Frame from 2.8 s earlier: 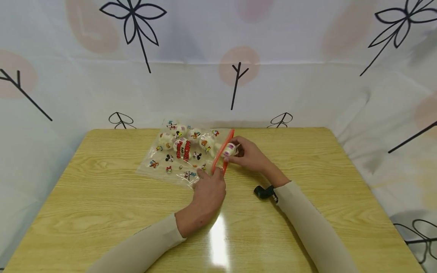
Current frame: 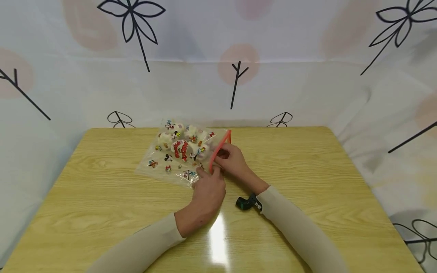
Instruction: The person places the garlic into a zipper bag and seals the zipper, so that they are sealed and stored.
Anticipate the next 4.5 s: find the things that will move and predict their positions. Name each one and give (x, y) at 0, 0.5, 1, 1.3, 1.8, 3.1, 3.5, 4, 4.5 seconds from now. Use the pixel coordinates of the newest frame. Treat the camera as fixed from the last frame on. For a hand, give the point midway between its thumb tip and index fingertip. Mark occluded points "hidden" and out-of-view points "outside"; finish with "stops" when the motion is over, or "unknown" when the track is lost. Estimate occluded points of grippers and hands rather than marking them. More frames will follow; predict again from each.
left hand: (223, 177) (225, 175) (223, 178) (222, 177) (221, 181) (226, 189) (217, 198) (218, 204) (217, 203)
right hand: (218, 154) (222, 156) (229, 158) (236, 161) (237, 164) (236, 165) (234, 173) (231, 192) (228, 193)

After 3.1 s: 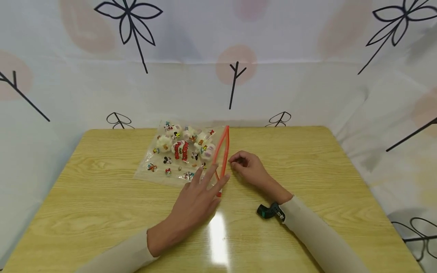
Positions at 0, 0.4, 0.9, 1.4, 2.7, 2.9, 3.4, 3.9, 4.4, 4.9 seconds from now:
left hand: (229, 188) (221, 197) (222, 202) (221, 202) (221, 202) (221, 202) (221, 202) (223, 200) (226, 211) (224, 201)
right hand: (237, 163) (236, 171) (234, 190) (231, 192) (229, 190) (228, 191) (225, 194) (225, 192) stops

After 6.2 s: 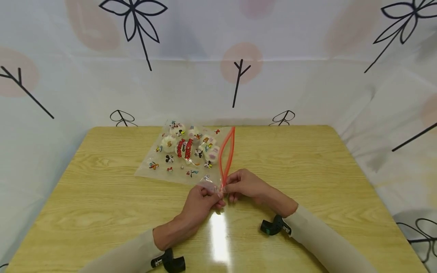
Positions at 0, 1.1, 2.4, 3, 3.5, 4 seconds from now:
white garlic bulb with purple streaks: (212, 153) (212, 153) (214, 153) (218, 151) (220, 148) (219, 146)
right hand: (229, 192) (229, 189) (231, 175) (233, 164) (234, 156) (236, 150)

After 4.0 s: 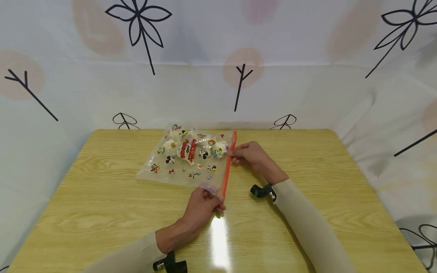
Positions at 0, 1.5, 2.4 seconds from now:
left hand: (226, 196) (229, 197) (232, 209)
right hand: (237, 153) (240, 133) (246, 132)

